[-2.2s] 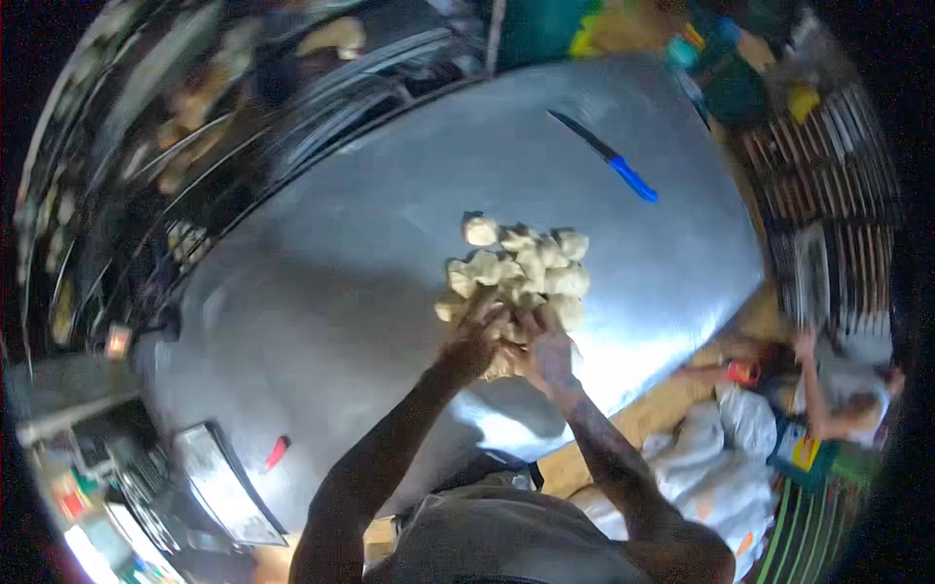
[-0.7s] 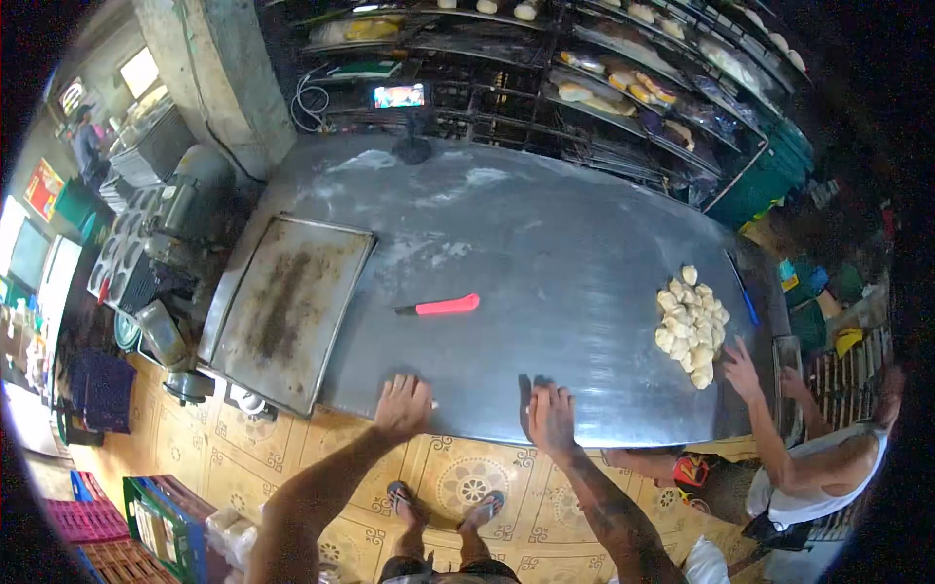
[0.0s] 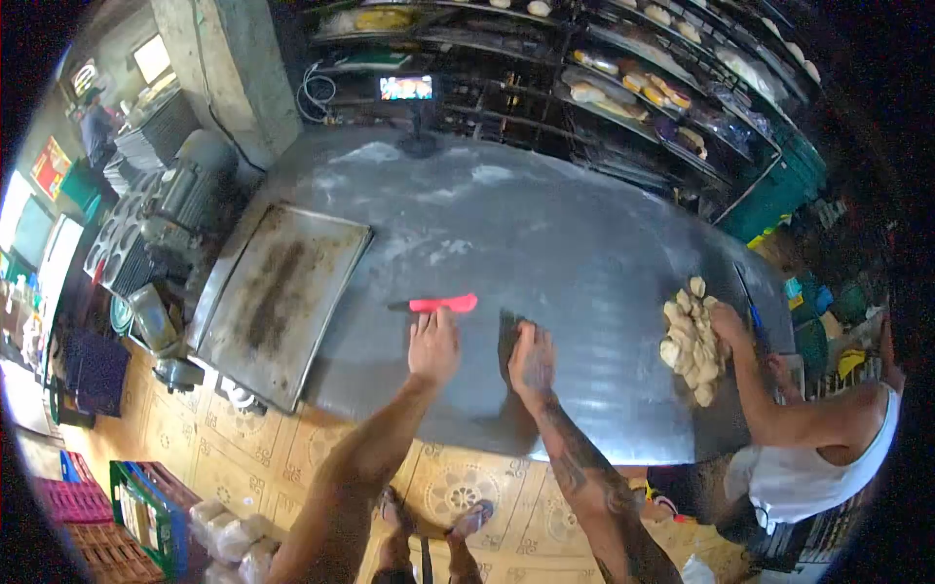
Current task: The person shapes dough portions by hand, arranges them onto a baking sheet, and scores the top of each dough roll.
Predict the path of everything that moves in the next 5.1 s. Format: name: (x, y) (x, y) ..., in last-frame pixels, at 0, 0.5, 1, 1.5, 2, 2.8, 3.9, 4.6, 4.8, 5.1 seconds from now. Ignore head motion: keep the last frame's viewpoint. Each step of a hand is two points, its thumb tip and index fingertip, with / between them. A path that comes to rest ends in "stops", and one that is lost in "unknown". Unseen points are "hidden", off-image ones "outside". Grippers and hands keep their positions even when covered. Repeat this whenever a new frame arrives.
pink-handled knife: (438, 304) (438, 304) (438, 304) (438, 304) (438, 304) (438, 304) (438, 304) (453, 245) (461, 250) (461, 250)
left hand: (452, 340)/(445, 321) (449, 334)/(442, 325) (447, 356)/(444, 344) (444, 356)/(438, 345) (442, 381)/(435, 377) (472, 346)/(464, 338) (267, 226)/(263, 216) (355, 299)/(353, 282) (505, 333)/(505, 321) (676, 347)/(670, 332)
right hand: (516, 352)/(518, 333) (522, 358)/(520, 343) (521, 361)/(521, 352) (513, 371)/(516, 364) (507, 379)/(514, 367) (499, 362)/(510, 338) (286, 231)/(288, 211) (463, 251)/(465, 250) (560, 291)/(566, 279) (687, 344)/(691, 338)

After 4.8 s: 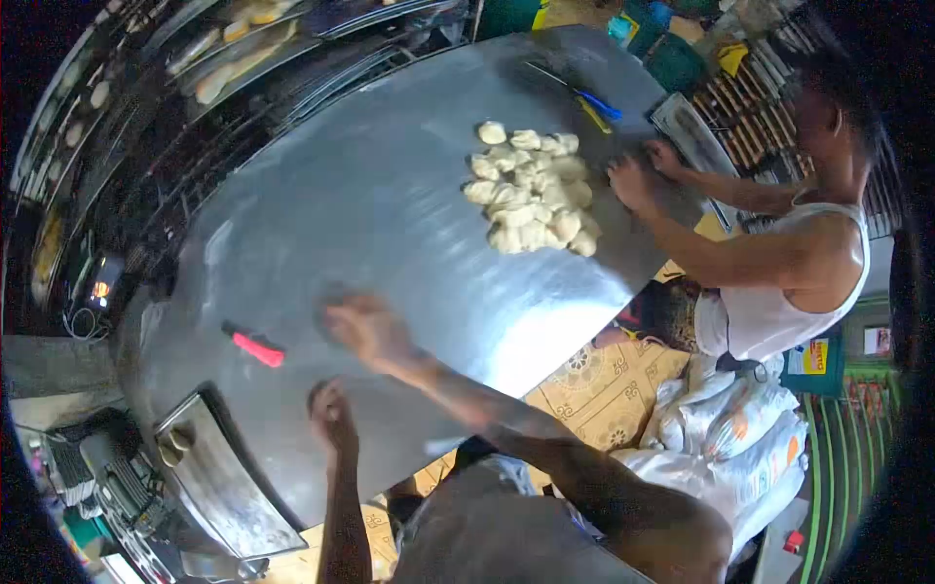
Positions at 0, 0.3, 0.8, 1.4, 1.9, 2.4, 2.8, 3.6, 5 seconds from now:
pale dough roll 3: hidden (502, 240) (409, 322) hidden hidden hidden hidden hidden hidden
left hand: (338, 390)/(329, 379) (506, 245)/(488, 231) (400, 327)/(391, 309) (308, 477)/(292, 476) (304, 471)/(294, 472) (305, 477)/(295, 474) (294, 458)/(279, 452) (272, 452)/(263, 449) (281, 446)/(273, 445)
right hand: (331, 336)/(327, 317) (519, 223)/(520, 211) (522, 232)/(520, 224) (383, 431)/(381, 423) (380, 430)/(374, 419) (388, 423)/(375, 411) (374, 408)/(360, 398) (349, 380)/(341, 373) (330, 392)/(325, 380)

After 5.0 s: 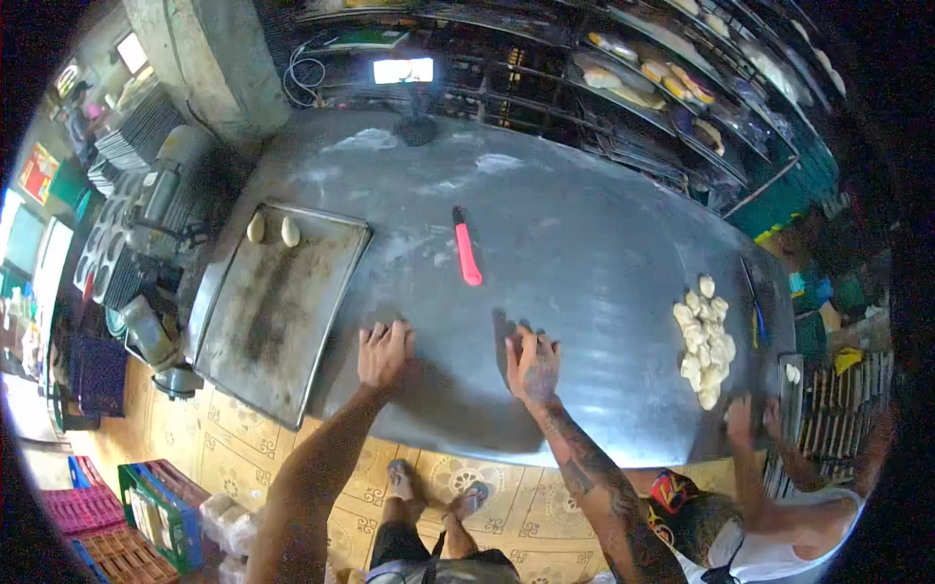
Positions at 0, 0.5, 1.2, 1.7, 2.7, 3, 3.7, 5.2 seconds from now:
pale dough roll 3: hidden hidden (423, 326) (272, 267) stops
pale dough roll 4: hidden hidden (509, 335) (318, 234) (327, 241) stops
pale dough roll 5: hidden hidden hidden hidden (707, 308) (684, 313) hidden hidden
pale dough roll 6: hidden hidden hidden hidden (695, 410) (641, 430) hidden hidden
left hand: (412, 334)/(404, 327) (432, 290)/(424, 279) (423, 347)/(425, 321) (274, 273)/(268, 265) (700, 335)/(709, 323) (692, 335)/(702, 316) (389, 369)/(381, 351) (383, 327)/(376, 316)
right hand: (513, 338)/(522, 326) (508, 297)/(519, 283) (507, 338)/(507, 315) (311, 248)/(314, 225) (689, 400)/(702, 393) (631, 429)/(643, 420) (549, 382)/(557, 365) (530, 348)/(531, 333)

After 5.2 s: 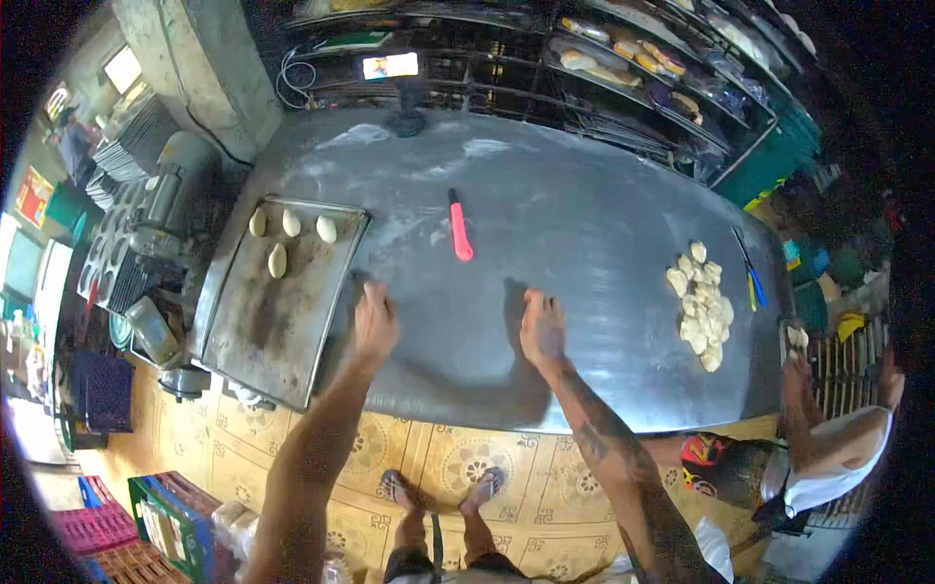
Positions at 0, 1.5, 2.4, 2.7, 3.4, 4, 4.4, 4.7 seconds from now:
pale dough roll 5: hidden hidden hidden hidden (236, 269) (247, 252) stops
pale dough roll 6: hidden hidden hidden hidden (342, 291) (311, 265) stops
left hand: (384, 303)/(377, 293) (401, 314)/(390, 308) (421, 277)/(411, 267) (427, 271)/(414, 257) (243, 272)/(233, 259) (260, 258)/(257, 251) (541, 317)/(546, 313) (621, 285)/(617, 280)
right hand: (528, 315)/(528, 299) (520, 314)/(522, 303) (505, 270)/(513, 256) (499, 256)/(509, 242) (318, 292)/(324, 268) (473, 332)/(497, 312) (682, 285)/(697, 275) (667, 277)/(683, 262)

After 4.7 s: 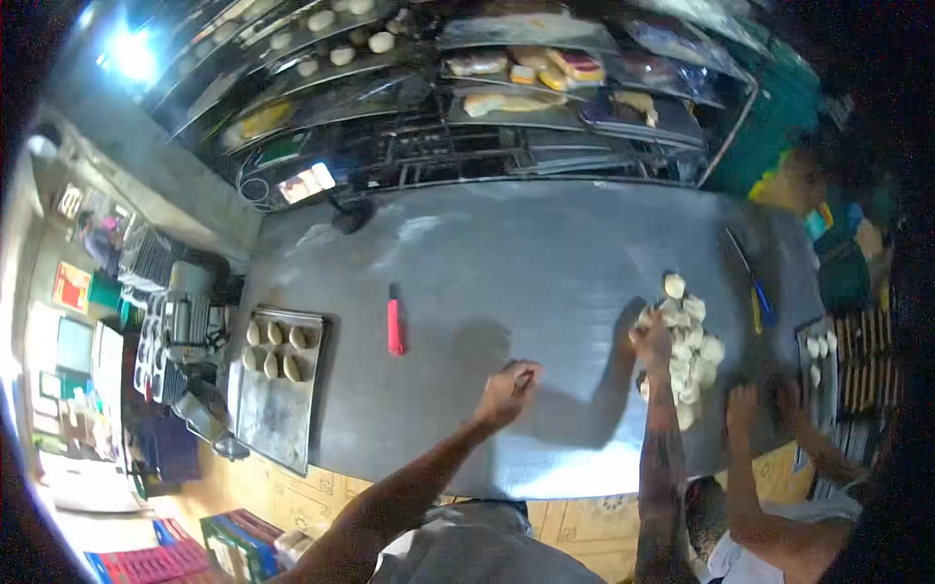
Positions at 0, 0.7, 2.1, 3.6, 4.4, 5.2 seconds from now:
left hand: (530, 378)/(532, 369) (347, 459)/(338, 449) (350, 426)/(346, 413) (354, 424)/(352, 417) (368, 393)/(363, 388) (376, 385)/(367, 362)
right hand: (629, 328)/(647, 308) (459, 467)/(468, 464) (465, 436)/(460, 424) (452, 423)/(453, 414) (433, 380)/(439, 368) (421, 377)/(430, 361)

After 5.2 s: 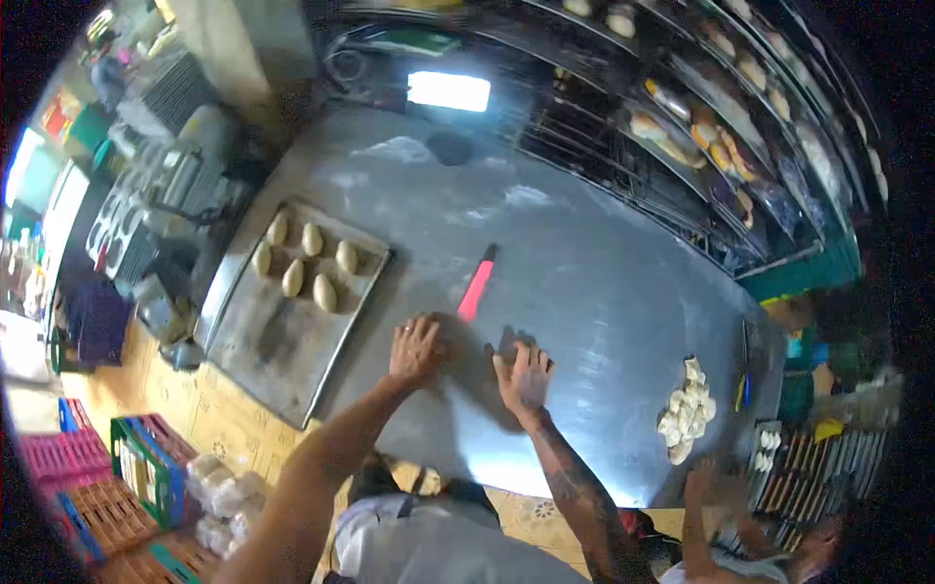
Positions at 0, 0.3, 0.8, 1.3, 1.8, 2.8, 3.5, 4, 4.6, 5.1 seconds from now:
pale dough roll 7: hidden (389, 351) (231, 293) (241, 296) stops
pale dough roll 8: hidden (513, 382) (272, 307) stops
pale dough piece 9: hidden hidden hidden hidden hidden hidden hidden hidden (664, 413) (488, 374)
pale dough piece 10: hidden hidden hidden hidden hidden hidden hidden hidden (689, 456) (599, 446)
left hand: (438, 348)/(440, 319) (387, 361)/(383, 334) (236, 292)/(236, 285) (395, 381)/(394, 350) (399, 381)/(398, 350) (398, 378)/(398, 348) (394, 385)/(393, 355) (394, 379)/(399, 356) (662, 428)/(674, 421) (497, 386)/(495, 376)
right hand: (502, 356)/(518, 342) (504, 398)/(513, 372) (261, 321)/(264, 298) (448, 90)/(468, 78) (457, 90)/(463, 69) (447, 75)/(456, 62) (474, 447)/(495, 431) (630, 448)/(646, 445) (693, 454)/(695, 449) (604, 439)/(609, 432)

